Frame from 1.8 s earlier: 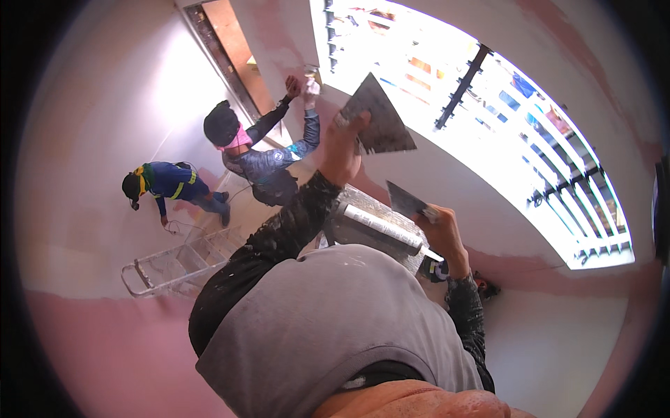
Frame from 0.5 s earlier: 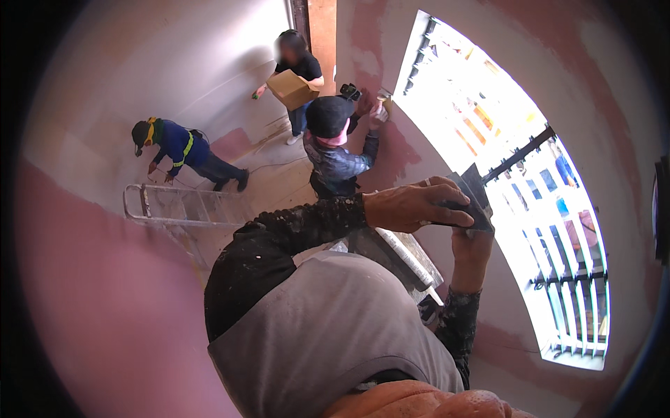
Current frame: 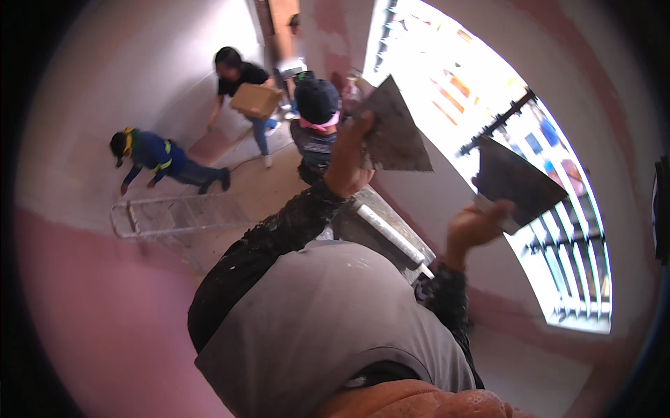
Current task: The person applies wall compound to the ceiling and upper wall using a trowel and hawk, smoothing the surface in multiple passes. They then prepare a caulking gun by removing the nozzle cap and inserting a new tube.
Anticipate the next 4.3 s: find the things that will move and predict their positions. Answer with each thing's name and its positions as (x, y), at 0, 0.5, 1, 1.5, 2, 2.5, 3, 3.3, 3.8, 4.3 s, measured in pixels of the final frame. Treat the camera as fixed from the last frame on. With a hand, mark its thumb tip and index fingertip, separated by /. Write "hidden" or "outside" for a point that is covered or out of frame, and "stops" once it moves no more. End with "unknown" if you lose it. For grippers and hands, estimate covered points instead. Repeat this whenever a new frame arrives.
metal scraper blade: (394, 131) (409, 135) (405, 159) (402, 195) (377, 169) (398, 177) (408, 187) (402, 189) (453, 160) (470, 228)
metal scraper blade: (515, 183) (447, 194) (453, 190) (459, 154) (414, 139) (466, 159) (491, 145) (428, 202) (470, 231) (490, 241)
left hand: (375, 129)/(390, 122) (391, 117)/(407, 115) (410, 164)/(417, 182) (400, 173)/(405, 188) (396, 173)/(404, 182) (406, 178)/(410, 189) (409, 180)/(413, 199) (409, 177)/(411, 194) (429, 156)/(444, 130) (440, 229)/(467, 211)
right hand: (486, 196)/(508, 195) (446, 202)/(453, 188) (435, 202)/(434, 192) (452, 176)/(454, 165) (425, 175)/(421, 160) (446, 173)/(449, 152) (500, 153)/(496, 153) (442, 197)/(433, 187) (454, 252)/(459, 237) (459, 252)/(470, 250)

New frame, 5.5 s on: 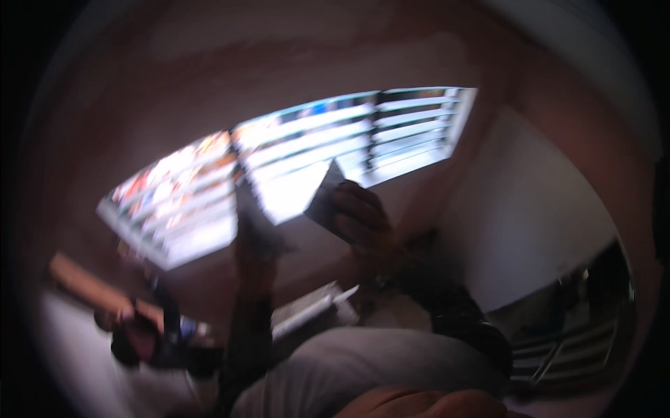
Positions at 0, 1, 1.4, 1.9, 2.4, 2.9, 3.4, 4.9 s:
metal scraper blade: (256, 217) (269, 220) (258, 208) (267, 287) (268, 301) stops
metal scraper blade: (330, 199) (320, 242) (314, 205) (483, 85) (562, 35) (543, 14) (547, 27) (559, 40)
left hand: (246, 230)/(253, 219) (252, 213)/(264, 212) (246, 219)/(234, 216) (255, 278)/(254, 280) (261, 297)/(264, 300) stops
right hand: (327, 235)/(323, 224) (322, 232)/(320, 218) (321, 228)/(303, 222) (492, 102)/(508, 99) (575, 54)/(582, 47) (563, 19)/(567, 14) (563, 28)/(564, 24) (563, 46)/(566, 43)

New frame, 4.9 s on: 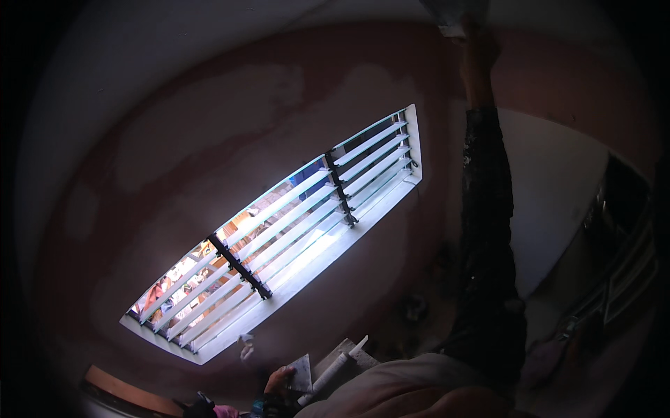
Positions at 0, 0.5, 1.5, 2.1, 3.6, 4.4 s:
metal scraper blade: (300, 374) (300, 373) (238, 299) (237, 327) (298, 373) (287, 358)
metal scraper blade: (455, 15) (443, 18) (274, 291) (280, 272) (394, 122) (389, 202)
left hand: (293, 368)/(295, 369) (294, 366)/(296, 368) (222, 310)/(226, 295) (234, 336)/(230, 325) (285, 366)/(292, 363) (280, 368)/(282, 361)
right hand: (461, 18)/(463, 12) (444, 24)/(446, 19) (288, 300)/(285, 290) (293, 278)/(289, 275) (414, 128)/(425, 120) (402, 226)/(402, 221)

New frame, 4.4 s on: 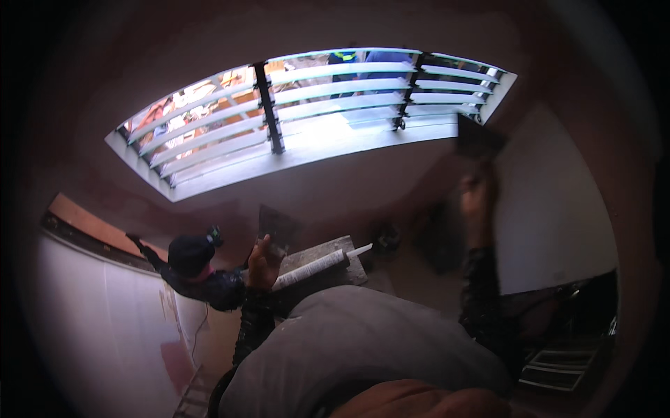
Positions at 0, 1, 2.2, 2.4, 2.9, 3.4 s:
metal scraper blade: (277, 230) hidden (384, 259) (388, 258) hidden hidden
metal scraper blade: (478, 138) (404, 233) (368, 249) (372, 247) (377, 247) (383, 247)
caulking gun with sealant tube: (311, 271) (311, 271) (308, 271) (309, 269) (297, 267) (312, 263)
left hand: (265, 238)/(271, 232) (298, 297)/(288, 269) (290, 295)/(284, 271) (290, 293)/(284, 269) (291, 287)/(288, 260) (294, 291)/(292, 262)
right hand: (476, 167)/(477, 162) (399, 240)/(392, 244) (361, 263)/(363, 278) (360, 263)/(361, 272) (364, 259)/(365, 257) (374, 253)/(366, 265)

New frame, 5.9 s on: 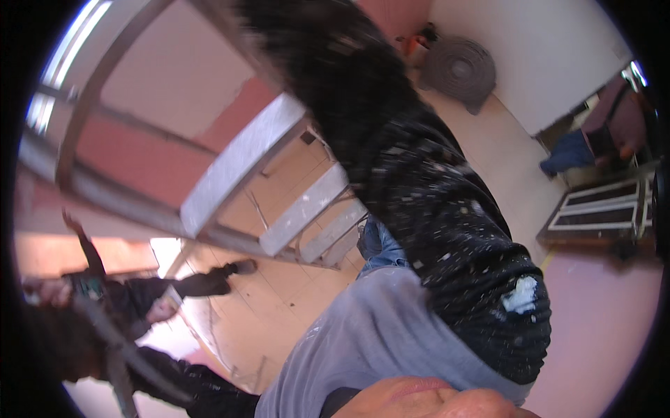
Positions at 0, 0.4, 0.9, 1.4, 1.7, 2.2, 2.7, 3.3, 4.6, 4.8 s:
metal scraper blade: hidden (251, 18) (196, 127) (134, 11) (128, 30) (122, 43) stops
caulking gun with sealant tube: hidden (206, 304) (246, 314) (249, 319) (231, 308) (235, 303) (236, 297) (245, 305) (243, 299) (243, 286)
right hand: outside (270, 64)/(268, 88) (234, 144)/(252, 156) (187, 5)/(211, 23) (166, 9)/(166, 19) (142, 12)/(141, 21) (174, 154)/(173, 159) (190, 302)/(190, 295) (259, 256)/(251, 250) (267, 237)/(261, 231)

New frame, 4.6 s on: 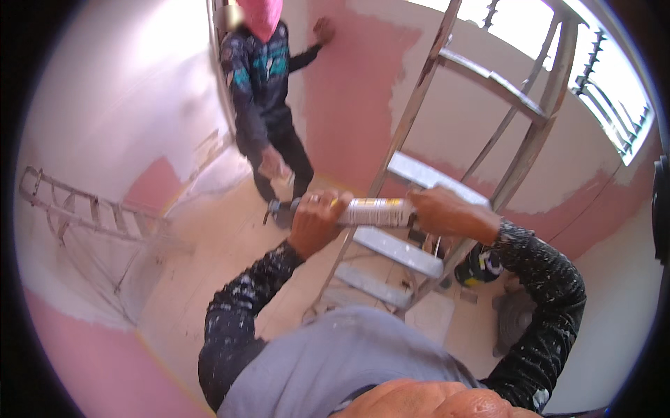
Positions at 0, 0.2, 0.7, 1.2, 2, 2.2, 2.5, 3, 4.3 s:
caulking gun with sealant tube: (366, 213) (374, 212) (371, 259) (378, 257) (382, 263) (382, 260) (335, 172) (299, 144) (343, 119)
left hand: (343, 220)/(346, 198) (344, 219)/(349, 198) (350, 285)/(355, 266) (356, 281)/(363, 263) (356, 287)/(363, 271) (365, 286)/(369, 270) (343, 191)/(342, 188) (319, 150)/(305, 145) (359, 99)/(356, 104)
right hand: (422, 215)/(417, 209) (424, 219)/(420, 214) (417, 252)/(420, 250) (426, 248)/(428, 250) (432, 256)/(429, 257) (428, 256)/(422, 248) (409, 235)/(411, 216) (338, 254)/(341, 229) (348, 213)/(360, 188)

